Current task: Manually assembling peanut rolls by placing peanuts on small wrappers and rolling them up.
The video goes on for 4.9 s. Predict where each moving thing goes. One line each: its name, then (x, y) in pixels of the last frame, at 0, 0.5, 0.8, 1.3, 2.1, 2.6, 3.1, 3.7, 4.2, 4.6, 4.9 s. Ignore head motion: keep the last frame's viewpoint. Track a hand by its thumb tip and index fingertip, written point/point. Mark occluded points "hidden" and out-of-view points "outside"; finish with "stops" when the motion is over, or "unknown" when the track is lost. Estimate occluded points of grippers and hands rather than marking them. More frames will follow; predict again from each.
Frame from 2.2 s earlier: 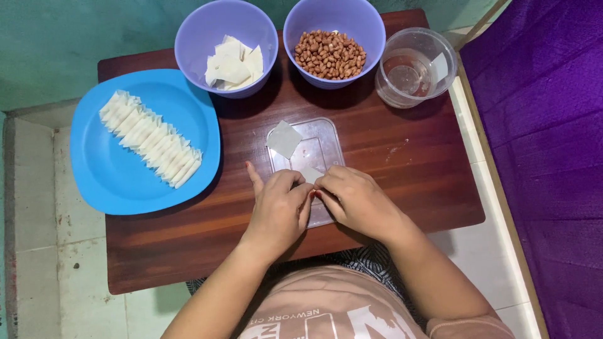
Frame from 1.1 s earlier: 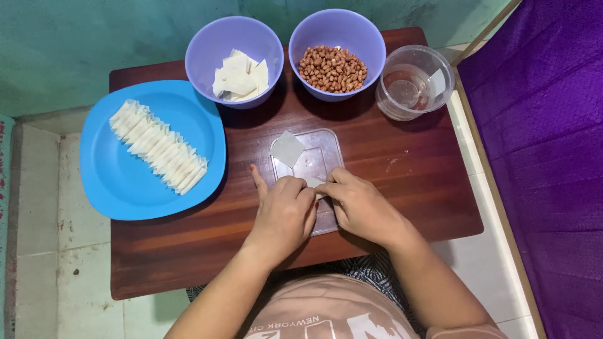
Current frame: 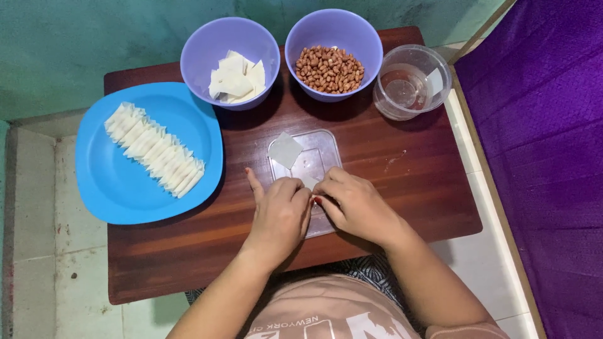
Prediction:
small white wrapper: (310, 184) (311, 184) (313, 188) (314, 189) (320, 196) (313, 189) (314, 189) (321, 194) (324, 198) (324, 198) (322, 182)
right hand: (319, 200)/(318, 196) (320, 198)/(321, 197) (322, 200)/(318, 191) (322, 203)/(317, 192) (324, 217)/(316, 195) (320, 203)/(321, 196) (323, 201)/(320, 197) (321, 210)/(316, 181) (325, 208)/(321, 192) (329, 215)/(324, 195) (332, 201)/(329, 169)

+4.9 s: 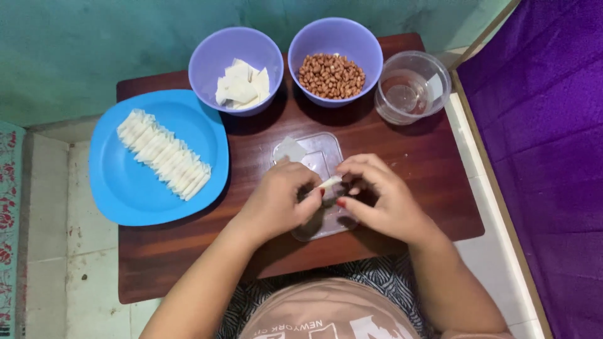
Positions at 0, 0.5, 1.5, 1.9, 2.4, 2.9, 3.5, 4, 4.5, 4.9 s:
small white wrapper: (329, 184) (297, 154) (301, 150) (303, 155) (306, 160) (309, 156) (307, 146) (302, 164) (162, 159) (170, 169)
left hand: (322, 192)/(319, 192) (296, 159)/(296, 157) (303, 157)/(295, 135) (299, 160)/(294, 128) (305, 173)/(297, 129) (304, 172)/(301, 134) (301, 154)/(300, 149) (299, 166)/(301, 161) (157, 165)/(160, 161) (164, 172)/(166, 169)
right hand: (339, 202)/(336, 171) (302, 162)/(306, 151) (303, 154)/(304, 154) (306, 165)/(302, 157) (309, 167)/(306, 161) (309, 166)/(308, 161) (302, 165)/(301, 144) (309, 167)/(307, 165) (308, 166)/(307, 162) (303, 165)/(302, 161)

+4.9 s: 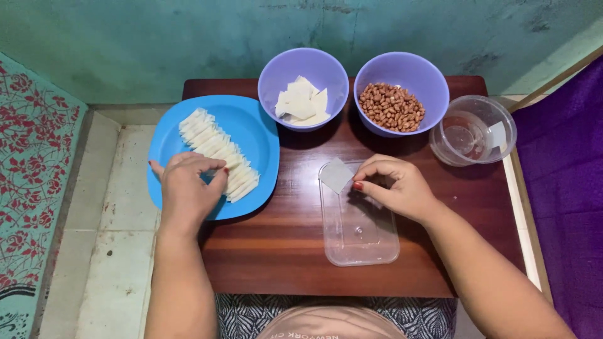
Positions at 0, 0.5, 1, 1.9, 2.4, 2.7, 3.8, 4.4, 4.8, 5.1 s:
small white wrapper: (336, 175) (336, 175) (336, 175) (339, 180) (353, 200) (359, 203) (364, 192) stops
left hand: (221, 170)/(223, 167) (219, 173)/(227, 174) (220, 173)/(229, 172) (350, 251)/(347, 233) (348, 246)/(349, 231) (350, 236)/(349, 221) (357, 215)/(355, 195) stops
right hand: (358, 188)/(357, 184) (357, 185)/(355, 183) (359, 176)/(356, 172) (369, 195)/(356, 183) (383, 236)/(364, 211) (380, 235)/(368, 210) (421, 167)/(411, 154) (433, 90)/(410, 79) (422, 100)/(409, 93) (418, 98)/(408, 94)

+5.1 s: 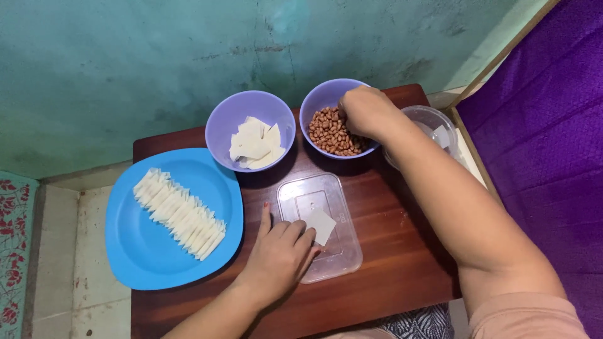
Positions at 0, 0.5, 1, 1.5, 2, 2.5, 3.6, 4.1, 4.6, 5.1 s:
right hand: (356, 120)/(346, 118) (354, 129)/(345, 128) (350, 132)/(346, 131) (336, 217)/(329, 214) (325, 237)/(318, 237) (329, 237)/(321, 237) (326, 240)/(329, 239) (331, 237)/(327, 237) (323, 239)/(325, 237) (324, 236)/(330, 239)

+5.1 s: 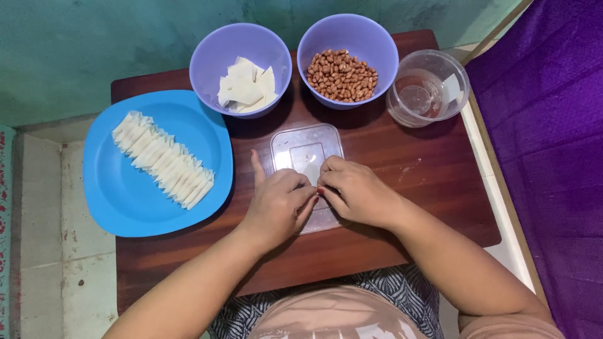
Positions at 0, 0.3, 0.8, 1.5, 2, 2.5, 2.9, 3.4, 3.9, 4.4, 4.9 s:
right hand: (324, 190)/(329, 194) (326, 188)/(329, 189) (323, 193)/(330, 194) (334, 186)/(323, 188) (337, 184)/(319, 182) (325, 192)/(328, 190) (325, 191)/(324, 187) (326, 191)/(326, 187) (324, 187)/(327, 185) (332, 183)/(326, 181) (330, 190)/(323, 179)

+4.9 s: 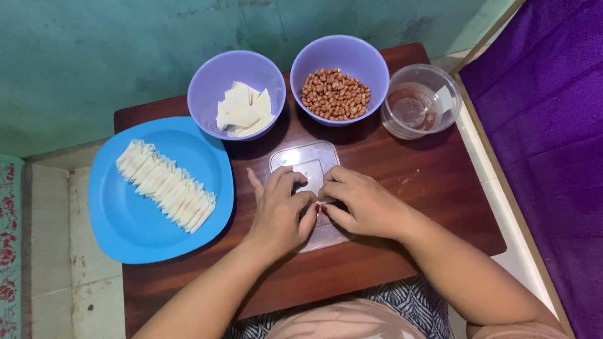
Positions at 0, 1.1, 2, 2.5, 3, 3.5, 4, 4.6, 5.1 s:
left hand: (315, 205)/(312, 203) (316, 206)/(314, 203) (314, 201)/(311, 198) (315, 202)/(312, 195) (314, 197)/(310, 195) (313, 197)/(310, 194) (314, 193)/(309, 191) (312, 209)/(310, 216) (312, 214)/(315, 217)
right hand: (330, 207)/(322, 197) (324, 205)/(326, 201) (324, 202)/(321, 195) (324, 201)/(326, 198) (324, 196)/(323, 193) (327, 193)/(320, 191) (332, 184)/(319, 169) (315, 211)/(311, 201) (316, 217)/(316, 210)

